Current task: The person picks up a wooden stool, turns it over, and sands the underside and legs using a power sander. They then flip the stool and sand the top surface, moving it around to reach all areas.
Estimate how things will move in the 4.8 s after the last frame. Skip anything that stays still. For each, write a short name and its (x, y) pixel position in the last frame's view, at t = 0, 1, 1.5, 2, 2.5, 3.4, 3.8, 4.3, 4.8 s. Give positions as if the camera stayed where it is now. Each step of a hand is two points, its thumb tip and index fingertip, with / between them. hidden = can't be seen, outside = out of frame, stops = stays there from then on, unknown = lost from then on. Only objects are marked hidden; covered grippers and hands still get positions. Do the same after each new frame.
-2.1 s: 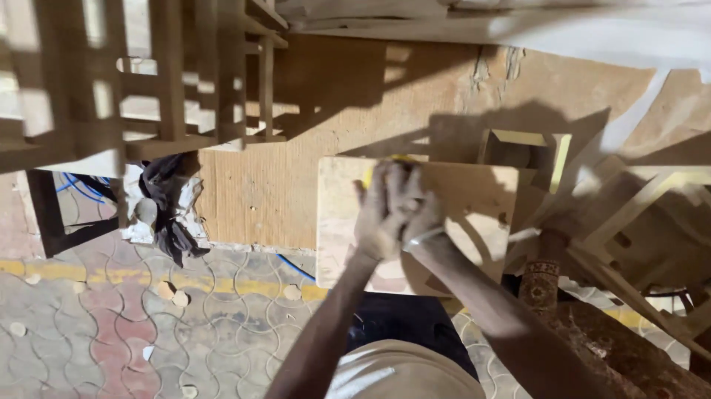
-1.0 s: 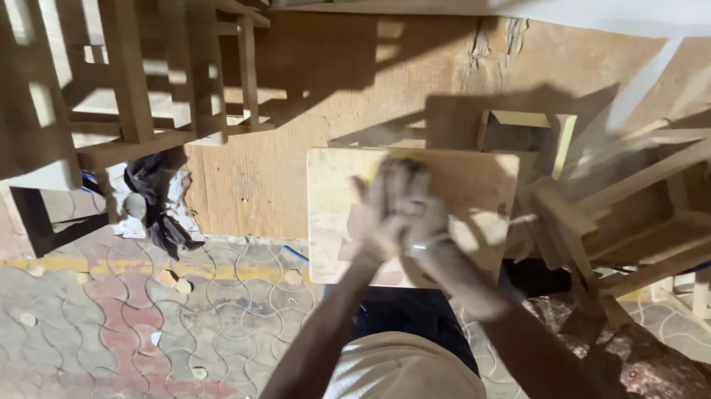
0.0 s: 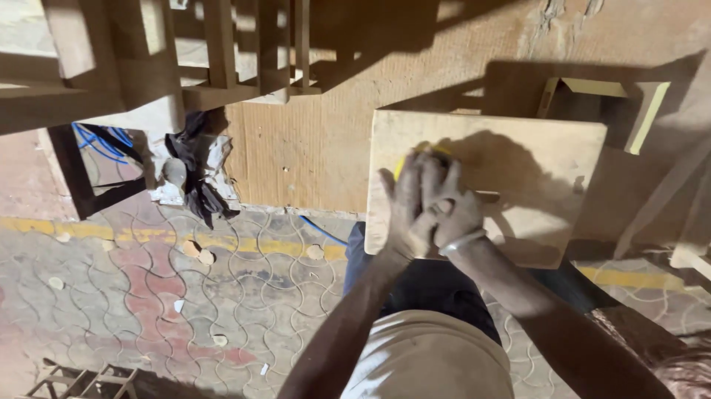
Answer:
yellow and orange power sander: (428, 168) (408, 196) (489, 223) (468, 232) (390, 221) (456, 258) (443, 252) (484, 247) (426, 236)
left hand: (451, 214)/(440, 179) (418, 231)/(406, 185) (504, 263)/(507, 242) (475, 269)/(471, 234) (392, 268)/(385, 229) (465, 301)/(466, 257) (450, 292)/(449, 248) (498, 288)/(494, 253) (431, 272)/(429, 225)
right hand: (431, 195)/(432, 164) (404, 217)/(403, 189) (480, 245)/(488, 227) (454, 251)/(465, 226) (389, 238)/(389, 222) (457, 270)/(463, 254) (443, 269)/(446, 246) (478, 262)/(489, 240) (420, 255)/(431, 241)

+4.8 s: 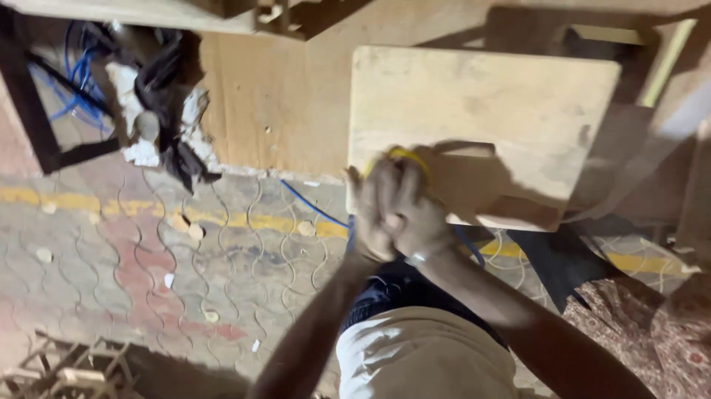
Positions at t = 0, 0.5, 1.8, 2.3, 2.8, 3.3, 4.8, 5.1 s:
yellow and orange power sander: (397, 173) (542, 169) (515, 172) (572, 178) (517, 177) (589, 71) (534, 145) (554, 106)
left hand: (396, 205)/(396, 158) (565, 216)/(557, 165) (395, 120)/(355, 81) (393, 117)/(353, 80) (395, 115)/(357, 75) (391, 118)/(353, 80) (386, 120)/(349, 84) (384, 117)/(344, 79)
right hand: (395, 200)/(406, 183) (520, 183)/(541, 164) (502, 172)/(556, 157) (557, 173)/(613, 160) (502, 166)/(559, 143) (569, 78)/(653, 37) (511, 152)/(563, 121) (529, 111)/(577, 75)

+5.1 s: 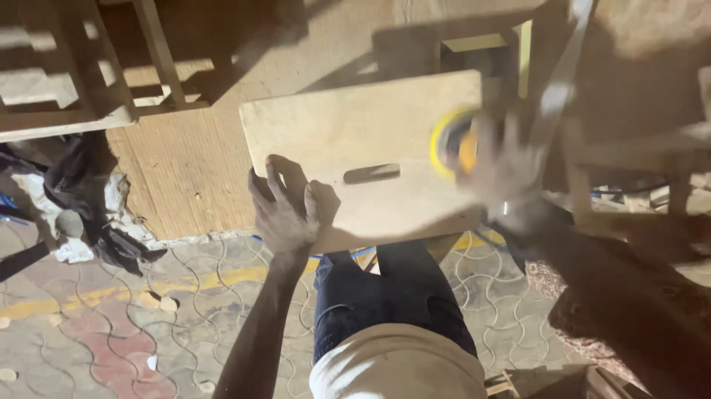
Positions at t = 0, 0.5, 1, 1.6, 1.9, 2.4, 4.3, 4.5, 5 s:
yellow and orange power sander: (464, 145) (452, 121) (290, 153) (506, 104) (495, 143) (488, 204) (488, 216) (445, 201) (491, 101)
left hand: (311, 183)/(264, 157) (361, 203)/(319, 170) (264, 153)/(238, 97) (372, 165)/(346, 111) (373, 166)/(346, 112) (366, 162)/(338, 108) (391, 131)/(371, 71) (384, 140)/(357, 87) (380, 255)/(369, 189)
right hand: (445, 151)/(476, 116) (439, 134)/(474, 98) (289, 187)/(302, 151) (492, 103)/(501, 83) (484, 154)/(514, 129) (476, 215)/(506, 189) (466, 223)/(504, 212) (442, 213)/(474, 187) (477, 119)/(510, 81)

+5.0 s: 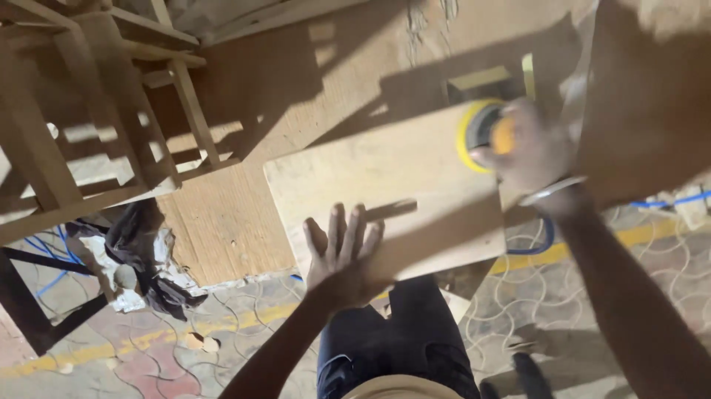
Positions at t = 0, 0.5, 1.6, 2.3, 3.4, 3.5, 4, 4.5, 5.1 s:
wooden stool with slotted top: (388, 202) (388, 202) (388, 202) (388, 202) (388, 202) (388, 202) (388, 202) (388, 202) (406, 209)
yellow and orange power sander: (489, 135) (316, 143) (319, 164) (311, 224) (401, 289) (437, 294) (428, 252) (473, 234) (492, 314)
left hand: (391, 285)/(377, 223) (395, 291)/(400, 227) (361, 283)/(309, 259) (352, 242)/(346, 214) (350, 166)/(294, 151) (343, 156)/(293, 145) unknown
right hand: (476, 153)/(505, 116) (313, 158)/(309, 108) (295, 173)/(284, 156) (317, 229)/(310, 205) (407, 306)/(407, 284) (434, 300)/(455, 274) (414, 250)/(429, 235) (451, 231)/(488, 238) (479, 322)/(519, 315)

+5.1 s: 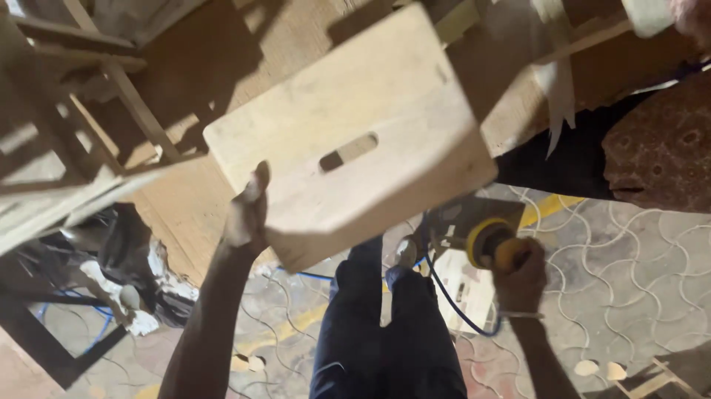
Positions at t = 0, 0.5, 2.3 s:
wooden stool with slotted top: (350, 144) (302, 193) (321, 112)
yellow and orange power sander: (497, 247) (436, 168) (432, 181)
left hand: (255, 180)/(274, 167) (200, 196)/(202, 181) (307, 132)/(291, 93)
right hand: (484, 259)/(526, 240) (414, 185)/(416, 155) (426, 195)/(448, 161)

